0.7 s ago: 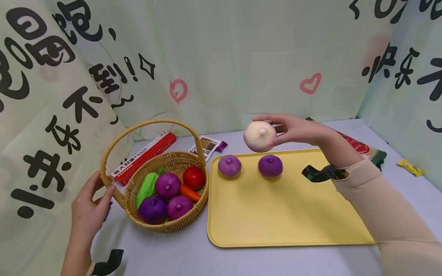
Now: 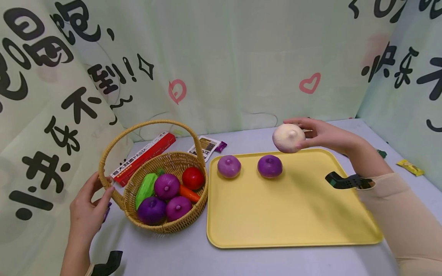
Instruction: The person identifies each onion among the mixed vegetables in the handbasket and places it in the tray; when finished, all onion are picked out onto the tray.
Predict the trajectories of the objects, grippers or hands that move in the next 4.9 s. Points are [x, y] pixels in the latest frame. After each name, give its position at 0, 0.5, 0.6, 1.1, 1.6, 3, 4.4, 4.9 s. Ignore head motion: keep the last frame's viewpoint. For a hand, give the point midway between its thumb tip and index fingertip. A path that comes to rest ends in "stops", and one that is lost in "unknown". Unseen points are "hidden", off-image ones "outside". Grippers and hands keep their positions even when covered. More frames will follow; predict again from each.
white and purple onion: [289, 138] [301, 142] [302, 143] [306, 148] [309, 155] [309, 163] stops
right hand: [294, 134] [306, 139] [307, 140] [311, 144] [315, 151] [314, 159] [325, 149] [329, 139]

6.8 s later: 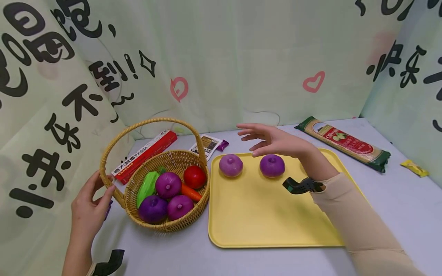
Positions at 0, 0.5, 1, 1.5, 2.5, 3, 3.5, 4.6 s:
round magenta onion: [168, 185] [168, 185] [168, 185] [168, 185] [168, 185] [168, 186] [167, 186] [166, 174]
right hand: [249, 140] [214, 147] [195, 152] [178, 160] [169, 170] [169, 181] [170, 183] [170, 172]

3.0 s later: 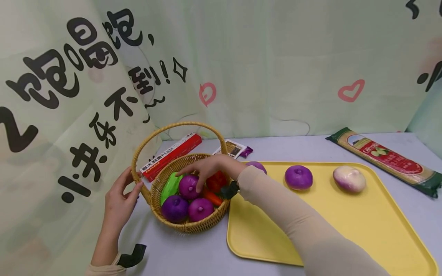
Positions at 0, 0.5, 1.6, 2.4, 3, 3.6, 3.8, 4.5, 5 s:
round magenta onion: [191, 187] [190, 187] [190, 175] [202, 173] [222, 173] [241, 177] [248, 179] [258, 189] [261, 199]
right hand: [193, 182] [193, 185] [193, 174] [205, 169] [225, 170] [245, 174] [251, 175] [262, 184] [265, 194]

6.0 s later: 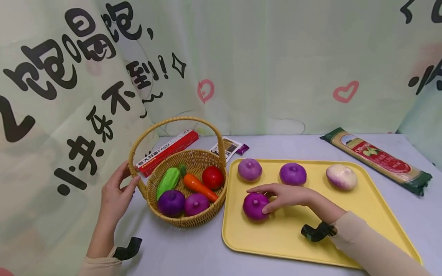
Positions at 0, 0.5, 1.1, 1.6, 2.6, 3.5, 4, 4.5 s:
right hand: [260, 200] [260, 199] [264, 193] [265, 175] [234, 158] [206, 162] [192, 167] [190, 184]

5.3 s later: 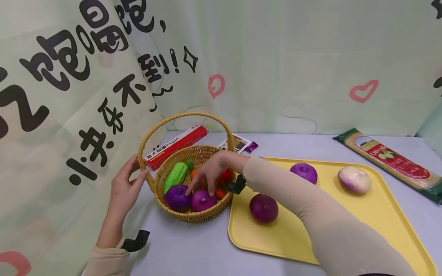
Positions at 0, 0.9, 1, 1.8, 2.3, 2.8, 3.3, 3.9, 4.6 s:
flatter magenta onion: [204, 201] [203, 200] [203, 200] [198, 178] [218, 164] [237, 159] [255, 167] [277, 174] [296, 184]
right hand: [205, 194] [208, 198] [208, 197] [205, 175] [226, 160] [246, 157] [263, 163] [287, 171] [306, 181]

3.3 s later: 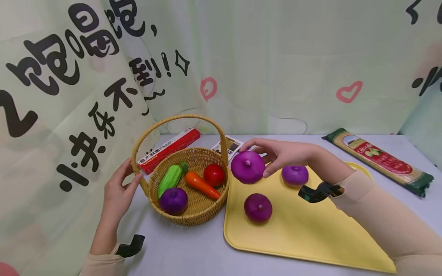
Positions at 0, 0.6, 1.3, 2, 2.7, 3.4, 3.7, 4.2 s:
flatter magenta onion: [248, 167] [269, 173] [288, 182] [295, 195] [297, 210] stops
right hand: [256, 163] [279, 169] [297, 179] [304, 191] [305, 206] stops

